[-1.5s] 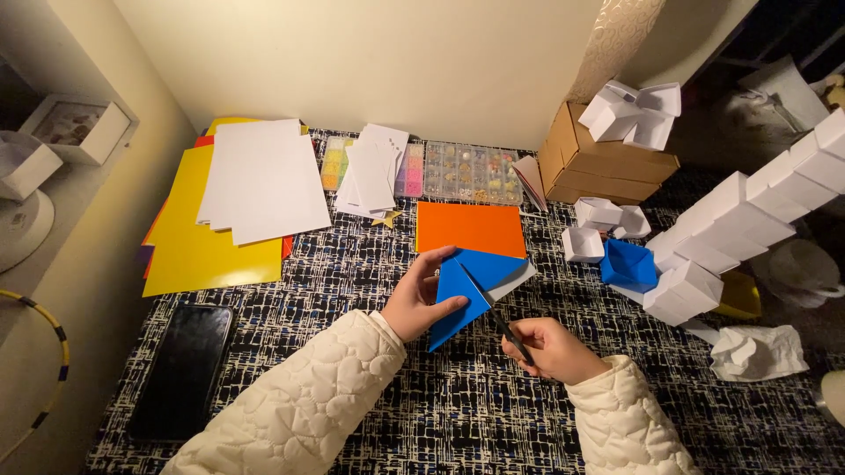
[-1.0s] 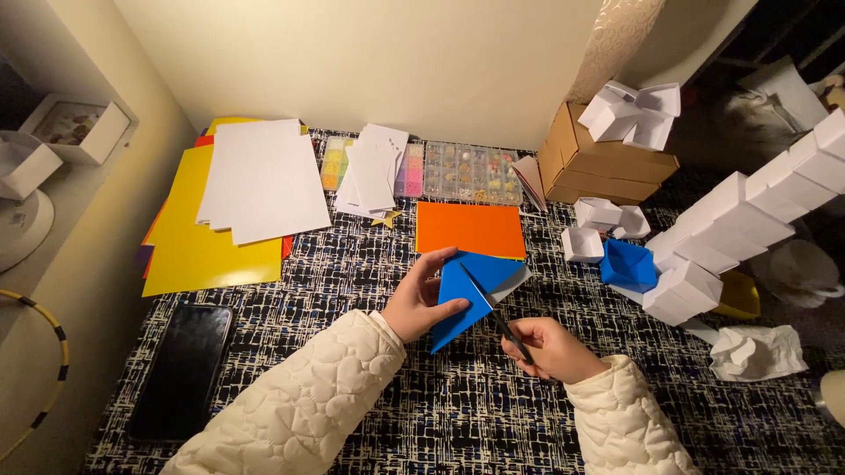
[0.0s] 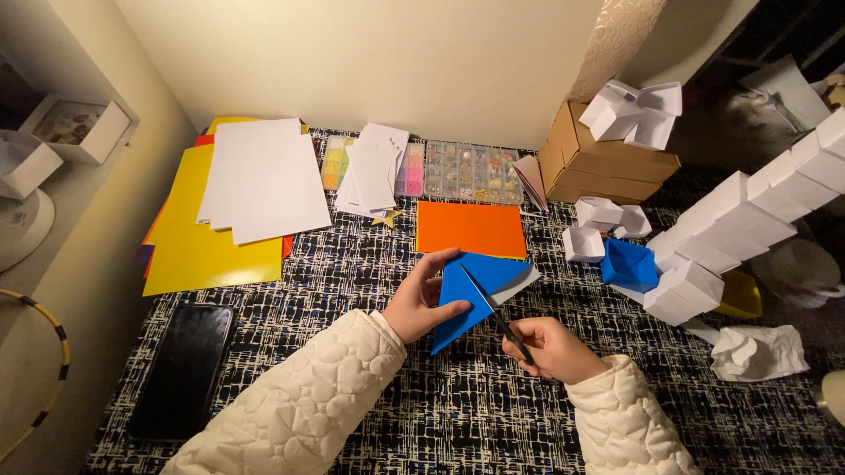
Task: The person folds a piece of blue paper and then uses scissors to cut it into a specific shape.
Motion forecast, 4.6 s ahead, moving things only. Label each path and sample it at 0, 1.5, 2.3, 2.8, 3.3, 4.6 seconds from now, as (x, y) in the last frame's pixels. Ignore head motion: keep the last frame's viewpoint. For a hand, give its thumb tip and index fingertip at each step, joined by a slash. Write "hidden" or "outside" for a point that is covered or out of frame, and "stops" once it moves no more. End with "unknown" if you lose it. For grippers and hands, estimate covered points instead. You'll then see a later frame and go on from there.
left hand: (470, 311)/(458, 253) (474, 313)/(458, 248) (475, 319)/(461, 249) (473, 322)/(460, 252) (475, 324)/(462, 254) (477, 329)/(461, 250)

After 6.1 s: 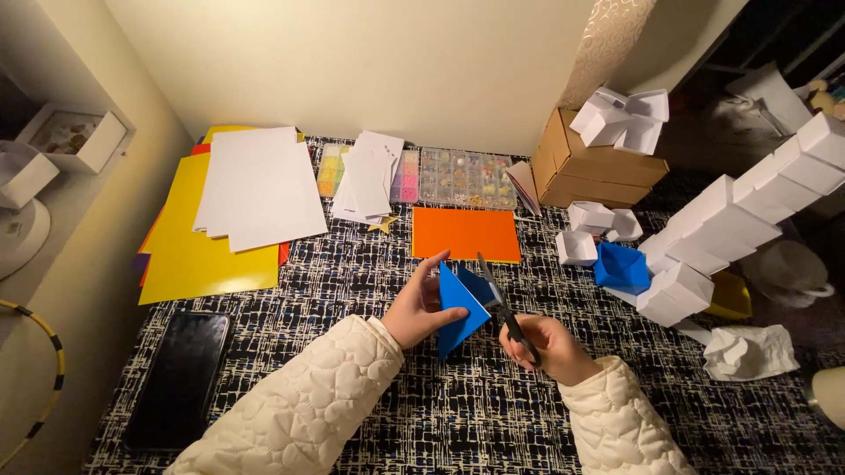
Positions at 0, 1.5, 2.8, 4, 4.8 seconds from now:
blue and white paper offcut: (477, 286) (480, 293) (524, 218) (518, 212) (513, 210)
black-handled scissors: (504, 311) hidden (548, 291) stops
left hand: (465, 320)/(448, 257) (454, 300)/(432, 247) (467, 329)/(460, 267) stops
right hand: (505, 343)/(514, 355) (508, 300)/(504, 297) (541, 234)/(544, 233) (533, 226)/(533, 222) (508, 234)/(522, 217)

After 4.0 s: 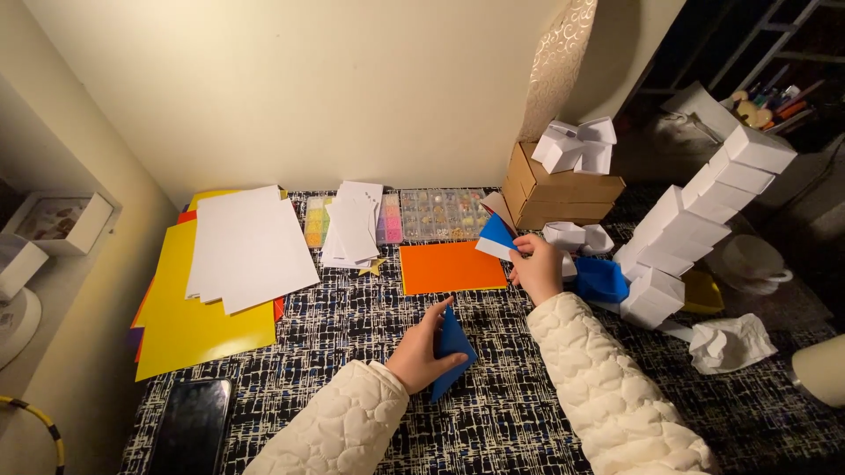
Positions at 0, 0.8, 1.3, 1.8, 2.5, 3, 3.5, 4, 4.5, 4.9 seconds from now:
blue and white paper offcut: (496, 239) (492, 238) (495, 225) (496, 220) (491, 209) (492, 208) (490, 203) (485, 198) (487, 197) hidden
right hand: (512, 251)/(512, 247) (491, 261)/(501, 243) (506, 244)/(507, 248) (505, 244)/(508, 252) (499, 226)/(507, 224) (499, 222)/(498, 224) (497, 217)/(497, 212) (496, 221)/(478, 184) (494, 213)/(481, 192) (488, 235)/(481, 220)

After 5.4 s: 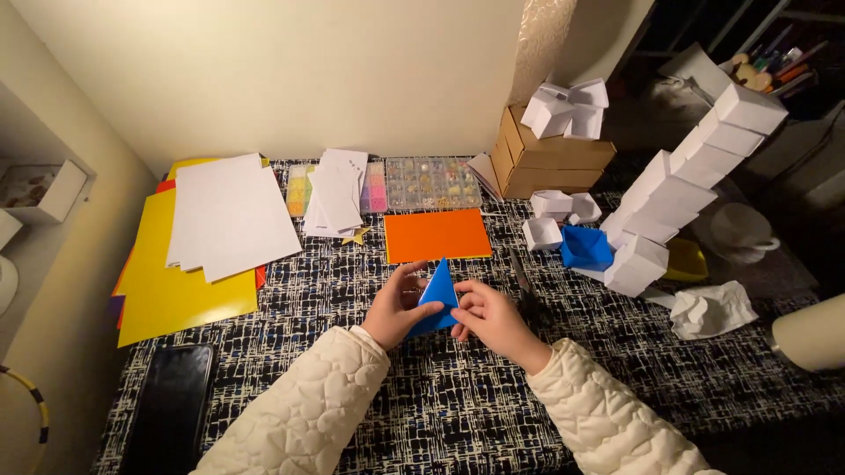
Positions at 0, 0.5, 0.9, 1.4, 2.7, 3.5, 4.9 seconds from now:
blue folded paper triangle: (437, 298) (451, 290) (438, 282) (448, 284) (455, 292) (467, 319) (463, 323)
left hand: (445, 308)/(426, 265) (452, 321)/(438, 273) (413, 281)/(416, 266) (426, 292)/(431, 275) (436, 294)/(437, 280) (451, 316)/(445, 318) (450, 312)/(443, 320)
right hand: (453, 313)/(452, 288) (463, 298)/(468, 286) (469, 292)/(474, 283) (470, 292)/(477, 283) (486, 280)/(467, 277) (455, 311)/(454, 303) (476, 275)/(458, 279)

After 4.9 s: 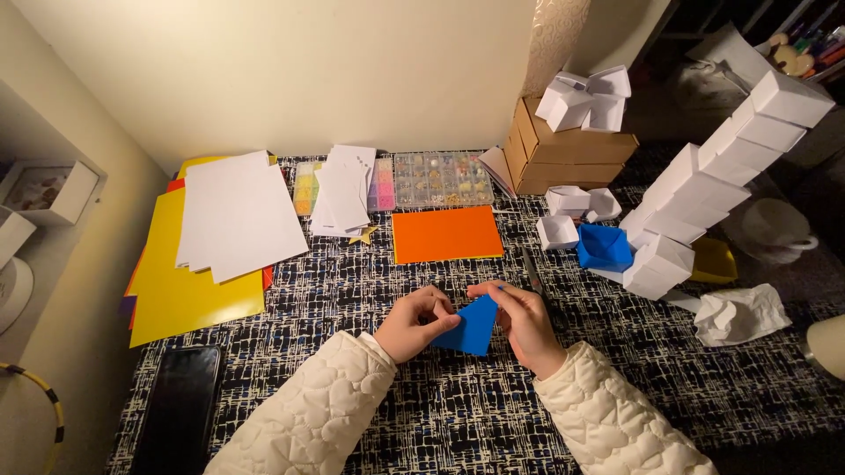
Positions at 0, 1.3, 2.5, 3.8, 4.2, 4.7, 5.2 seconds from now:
blue folded paper triangle: (471, 327) (483, 307) (474, 301) (478, 314) (471, 308) (452, 321) (452, 333)
left hand: (458, 315)/(451, 323) (452, 305)/(444, 315) (439, 288)/(434, 291) (457, 308)/(435, 332) (443, 295)/(427, 312) (446, 304)/(430, 304) (457, 313)/(452, 312)
right hand: (485, 279)/(466, 282) (485, 273)/(489, 301) (505, 271)/(491, 277) (479, 275)/(486, 304) (487, 285)/(485, 288) (463, 307)/(463, 312) (457, 322)/(456, 319)

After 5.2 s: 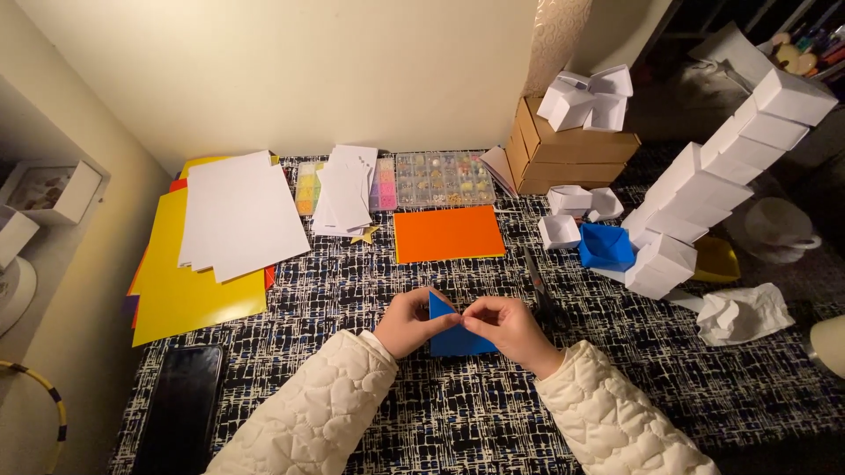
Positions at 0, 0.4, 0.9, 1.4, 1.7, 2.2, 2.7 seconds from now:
blue folded paper triangle: (453, 332) (454, 327) (440, 305) (443, 304) (448, 313) (450, 328) (447, 325)
left hand: (458, 313)/(454, 312) (450, 299)/(450, 300) (422, 276)/(424, 293) (412, 268)/(436, 277) (426, 278)/(444, 282) (457, 310)/(453, 310) (453, 306)/(450, 308)
right hand: (458, 321)/(458, 319) (463, 310)/(462, 311) (483, 296)/(481, 296) (485, 289)/(483, 292) (474, 305)/(477, 308) (463, 316)/(464, 320) (465, 314)/(462, 316)

